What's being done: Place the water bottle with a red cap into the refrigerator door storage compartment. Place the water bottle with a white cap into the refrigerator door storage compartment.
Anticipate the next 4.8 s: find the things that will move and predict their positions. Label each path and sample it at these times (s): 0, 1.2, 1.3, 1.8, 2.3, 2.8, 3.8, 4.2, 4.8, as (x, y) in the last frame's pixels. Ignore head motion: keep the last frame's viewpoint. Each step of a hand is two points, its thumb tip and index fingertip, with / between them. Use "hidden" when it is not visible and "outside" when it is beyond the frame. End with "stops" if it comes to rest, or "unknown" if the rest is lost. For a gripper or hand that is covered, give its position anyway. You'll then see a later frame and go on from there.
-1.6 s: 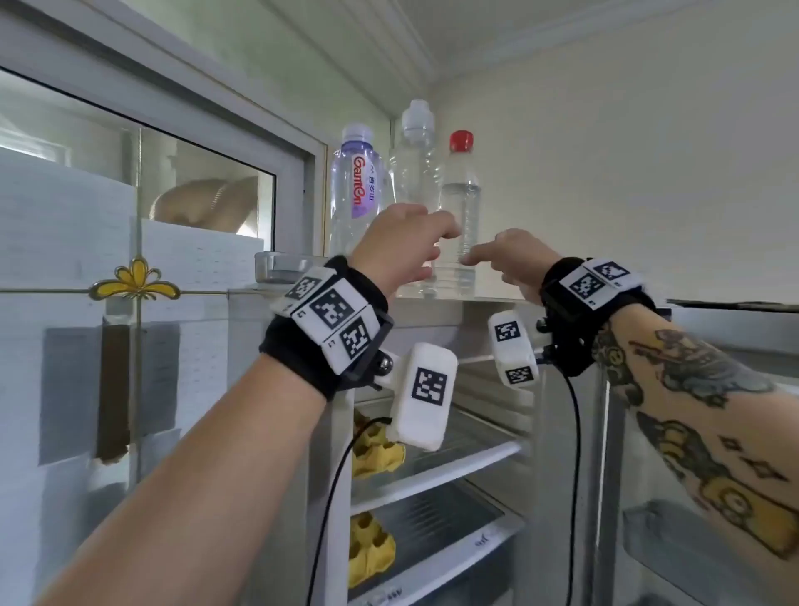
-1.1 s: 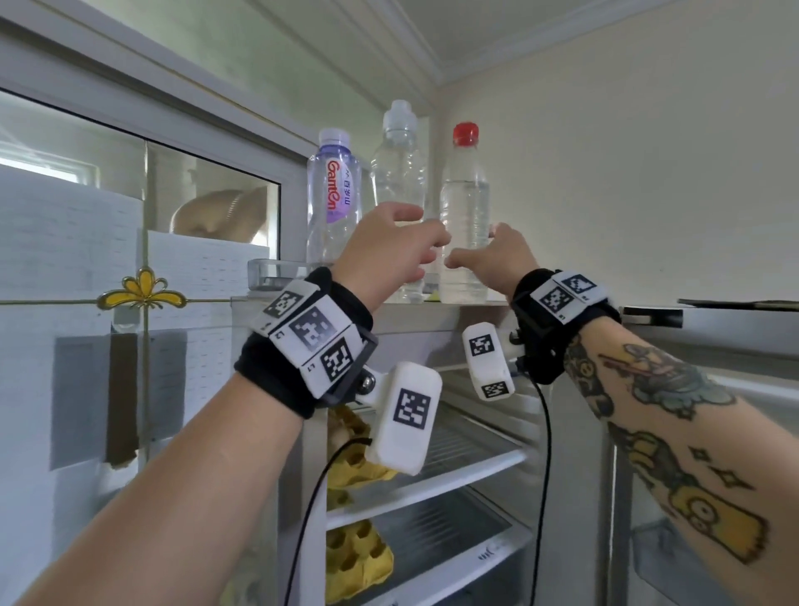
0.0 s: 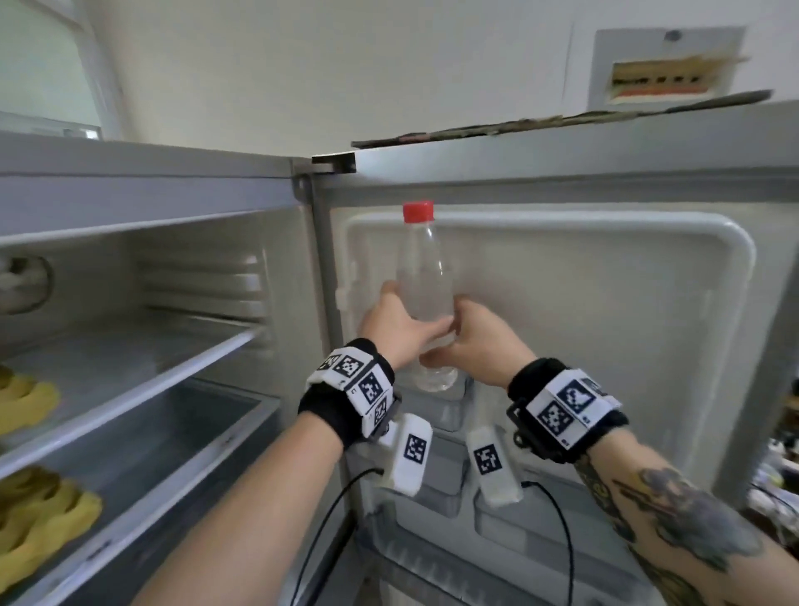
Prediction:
clear water bottle with red cap: (426, 291) (451, 313) (451, 314) (454, 308) stops
clear water bottle with white cap: outside outside outside outside outside outside (372, 261) (389, 279) (404, 305)
left hand: (460, 318)/(418, 295) (472, 349)/(438, 326) (474, 349)/(438, 326) (472, 345)/(420, 302) (217, 250)/(183, 221) outside (401, 297)/(363, 276) (415, 305)/(375, 286) (428, 326)/(391, 309)
right hand: (424, 362)/(429, 322) (460, 361)/(475, 322) (462, 361)/(475, 326) (467, 363)/(489, 314) (231, 251)/(252, 193) outside (353, 344)/(376, 301) (442, 355)/(479, 314) (447, 374)/(483, 335)

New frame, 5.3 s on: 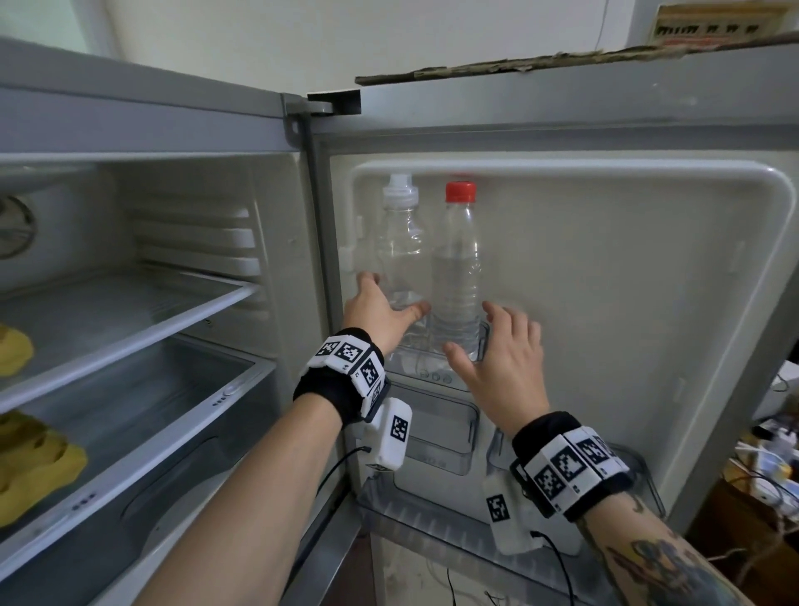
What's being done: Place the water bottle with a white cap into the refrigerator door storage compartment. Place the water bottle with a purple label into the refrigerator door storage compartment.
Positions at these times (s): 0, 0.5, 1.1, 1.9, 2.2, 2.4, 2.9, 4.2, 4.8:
water bottle with purple label: outside outside outside outside outside outside (377, 239) (354, 266) (357, 267)
left hand: (429, 299)/(379, 275) (406, 352)/(385, 330) (306, 394)/(304, 385) outside (44, 304)/(51, 270) (106, 277)/(122, 263) (407, 262)/(370, 234) (378, 281)/(352, 269) (378, 290)/(352, 272)
right hand: (448, 344)/(487, 306) (448, 315)/(474, 277) (14, 83)/(75, 41) unknown

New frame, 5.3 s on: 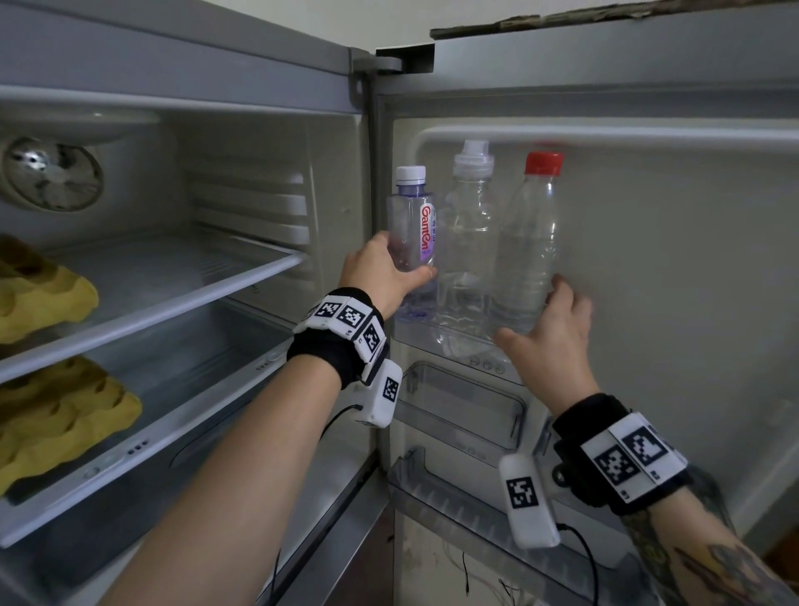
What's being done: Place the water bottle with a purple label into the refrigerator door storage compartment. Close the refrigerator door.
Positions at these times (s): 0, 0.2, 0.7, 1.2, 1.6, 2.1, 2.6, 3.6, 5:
water bottle with purple label: (412, 244) (411, 243) (404, 242) (412, 245) (415, 246) (417, 250) (420, 261) (387, 267) (387, 267)
refrigerator door: (593, 306) (593, 306) (593, 306) (593, 306) (593, 306) (593, 306) (593, 306) (593, 306) (683, 355)
left hand: (434, 268)/(405, 251) (437, 268)/(406, 250) (437, 273)/(395, 246) (438, 178)/(402, 156) (428, 188)/(416, 172) (429, 190)/(421, 178) (430, 193)/(417, 183) (489, 355)/(482, 325) outside
right hand: (502, 330)/(556, 279) (502, 329)/(559, 279) (502, 331)/(557, 280) (501, 332)/(550, 281) (501, 335)/(548, 280) (503, 334)/(556, 282) (506, 340)/(562, 287) (548, 395)/(621, 353) outside

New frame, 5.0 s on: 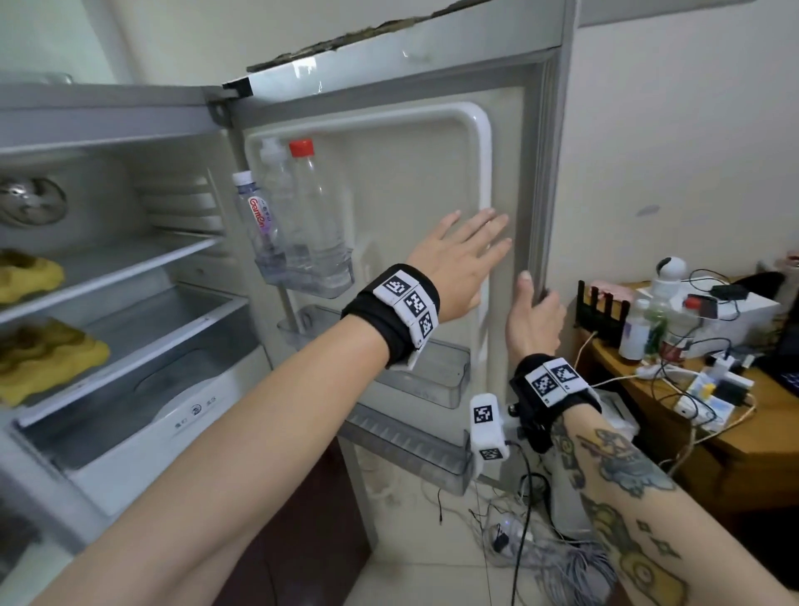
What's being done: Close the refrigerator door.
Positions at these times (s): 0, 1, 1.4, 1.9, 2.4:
refrigerator door: (406, 256) (242, 351) (4, 376) outside (8, 326)
left hand: (474, 287)/(503, 235) (282, 403)/(277, 303) outside outside outside
right hand: (528, 274)/(548, 286) (290, 440)/(353, 422) (23, 493)/(93, 464) outside outside

